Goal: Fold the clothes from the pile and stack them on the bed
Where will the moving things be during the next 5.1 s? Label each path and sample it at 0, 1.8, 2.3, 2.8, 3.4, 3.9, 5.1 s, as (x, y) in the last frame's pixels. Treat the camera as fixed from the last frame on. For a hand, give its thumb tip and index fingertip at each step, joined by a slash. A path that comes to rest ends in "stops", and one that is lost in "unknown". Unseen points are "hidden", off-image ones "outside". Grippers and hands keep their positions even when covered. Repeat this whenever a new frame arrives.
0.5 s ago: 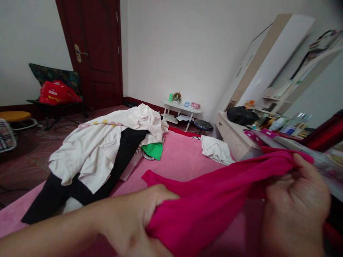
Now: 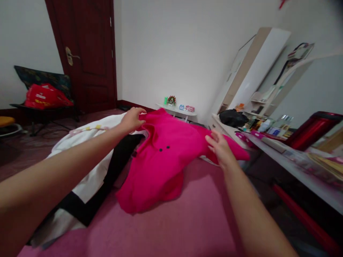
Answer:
bright pink shirt: (166, 157) (238, 185) (198, 176) (177, 171) (186, 170) (192, 173) (170, 206)
left hand: (148, 120)/(147, 114) (154, 198)/(157, 190) unknown

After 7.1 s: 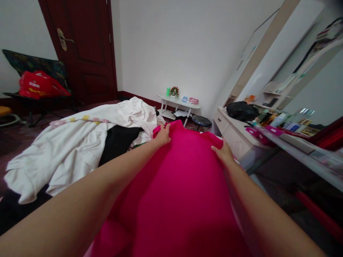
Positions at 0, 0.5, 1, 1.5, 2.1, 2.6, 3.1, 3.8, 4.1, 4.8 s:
bright pink shirt: (180, 189) (182, 202) (179, 204) (174, 207) (167, 188) (169, 189) (181, 183) (184, 188) (184, 186) (181, 175)
left hand: (168, 138)/(170, 127) (148, 205)/(152, 206) unknown
right hand: (213, 146)/(220, 139) (215, 195)/(211, 189) unknown

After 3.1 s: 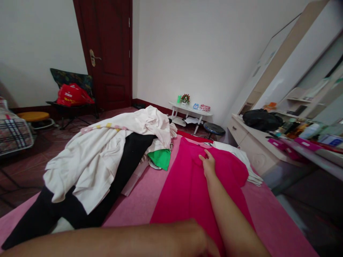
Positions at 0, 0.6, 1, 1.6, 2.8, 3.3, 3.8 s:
bright pink shirt: (196, 196) (198, 203) (199, 201) (196, 188) (199, 229) (203, 220) (204, 211)
left hand: outside (193, 189)/(190, 174) (194, 189)/(190, 174) (194, 188)/(191, 173) (181, 179)/(189, 176) (186, 184)/(194, 185) (185, 184)/(194, 185)
right hand: (199, 154)/(202, 150) (193, 158)/(185, 150) (204, 155)/(206, 148) unknown

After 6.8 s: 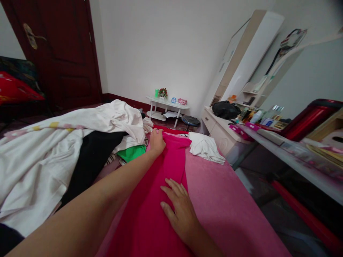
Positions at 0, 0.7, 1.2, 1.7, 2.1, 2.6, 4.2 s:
bright pink shirt: (158, 189) (162, 198) (165, 199) (167, 198) (167, 199) (167, 199) (173, 185)
left hand: (162, 139)/(164, 132) (123, 205)/(143, 198) (171, 174)/(171, 166) (167, 171)/(168, 166) (167, 171)/(170, 167) (167, 171)/(168, 166) (172, 178)/(179, 176)
right hand: (164, 203)/(160, 188) (190, 194)/(182, 191) (189, 185)/(187, 181) (192, 176)/(191, 180) (191, 176)/(187, 172) (189, 185)/(189, 186) (178, 140)/(180, 134)

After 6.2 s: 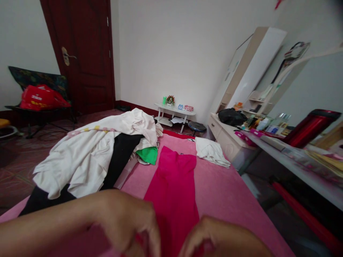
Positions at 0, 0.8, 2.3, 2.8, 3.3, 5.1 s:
bright pink shirt: (173, 196) (173, 194) (170, 196) (173, 196) (174, 181) (180, 166)
right hand: (194, 230)/(187, 228) (177, 185)/(173, 184) (191, 233)/(177, 227) unknown

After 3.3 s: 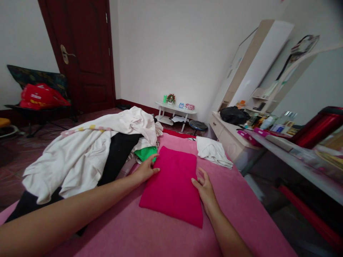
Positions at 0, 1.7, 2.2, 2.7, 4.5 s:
bright pink shirt: (174, 184) (180, 168) (179, 168) (188, 162) (211, 149)
left hand: (160, 169)/(160, 156) (160, 171)/(168, 173) (168, 166)/(162, 165) (195, 184)/(196, 184) (180, 173)/(184, 173)
right hand: (192, 177)/(197, 169) (199, 174)/(193, 168) (190, 170)/(193, 171) (189, 166)/(189, 160) (213, 153)/(218, 150)

